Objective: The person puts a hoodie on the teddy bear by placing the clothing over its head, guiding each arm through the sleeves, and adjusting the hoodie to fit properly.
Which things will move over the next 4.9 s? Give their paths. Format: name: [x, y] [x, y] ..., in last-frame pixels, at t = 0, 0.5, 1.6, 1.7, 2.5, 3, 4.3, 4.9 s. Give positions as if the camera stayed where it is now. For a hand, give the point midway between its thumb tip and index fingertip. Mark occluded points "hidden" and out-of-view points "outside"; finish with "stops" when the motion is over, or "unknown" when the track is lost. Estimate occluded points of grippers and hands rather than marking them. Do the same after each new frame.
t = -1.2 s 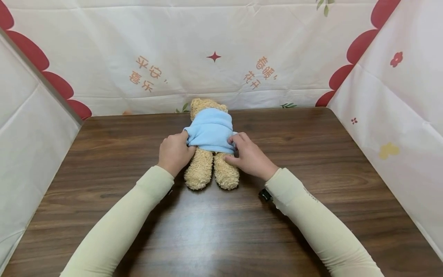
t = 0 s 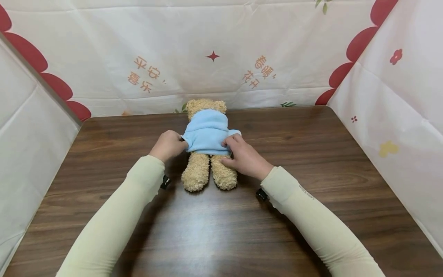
left hand: [186, 146] [186, 144] [186, 147] [188, 148] [194, 147] [185, 143] [186, 147] [179, 133]
right hand: [229, 153] [228, 155] [230, 154] [230, 155] [225, 143] [230, 148] stops

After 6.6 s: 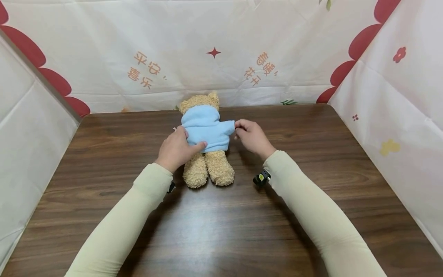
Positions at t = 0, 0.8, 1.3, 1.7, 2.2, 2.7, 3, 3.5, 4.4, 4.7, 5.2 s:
light blue toy hoodie: [205, 129] [206, 130] [207, 131] [206, 131] [205, 131] [204, 131] [205, 131] [208, 133] [212, 130] stops
left hand: [203, 143] [207, 143] [208, 143] [206, 143] [206, 143] [205, 141] [205, 141] [204, 144] [207, 142] [215, 133] [216, 135]
right hand: [241, 127] [238, 143] [239, 146] [240, 142] [242, 146] [238, 143] [237, 144] [245, 140] [252, 132] [248, 137] [241, 132]

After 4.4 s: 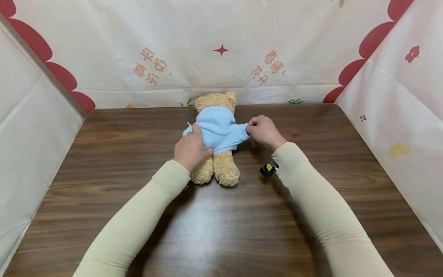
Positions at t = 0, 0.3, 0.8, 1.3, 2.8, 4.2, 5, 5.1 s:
left hand: [212, 141] [221, 133] stops
right hand: [258, 132] [254, 137] [246, 131] [247, 138] [253, 144] [260, 132] [255, 141] [256, 140]

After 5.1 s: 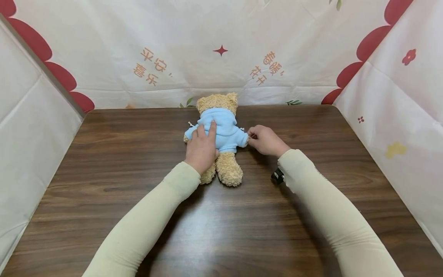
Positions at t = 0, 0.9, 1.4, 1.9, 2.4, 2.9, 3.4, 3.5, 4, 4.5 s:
tan teddy bear: [217, 142] [217, 142] [217, 142] [216, 142] [226, 139] [233, 122] [230, 140] [230, 139] [225, 143] [217, 146]
light blue toy hoodie: [219, 130] [218, 131] [219, 130] [218, 130] [224, 122] [223, 117] [221, 134] [224, 134] [220, 133] [214, 138]
left hand: [223, 134] [221, 134] [221, 134] [219, 131] [221, 123] [223, 126] [208, 157] [202, 162] [230, 144] [217, 153]
right hand: [255, 140] [256, 136] [261, 136] [251, 135] [253, 120] [240, 127] [240, 133] [250, 128] [248, 140] [239, 145]

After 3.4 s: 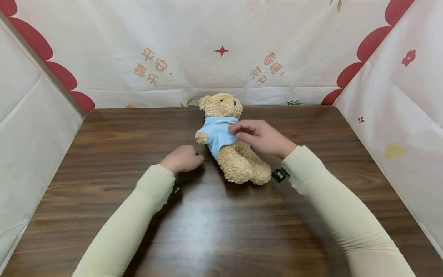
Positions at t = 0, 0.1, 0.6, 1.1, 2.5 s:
tan teddy bear: [230, 140] [230, 139] [225, 143] [218, 146] [217, 147]
left hand: [209, 157] [203, 162] [230, 144] [218, 153] [219, 143]
right hand: [241, 133] [251, 128] [249, 140] [240, 145] [238, 143]

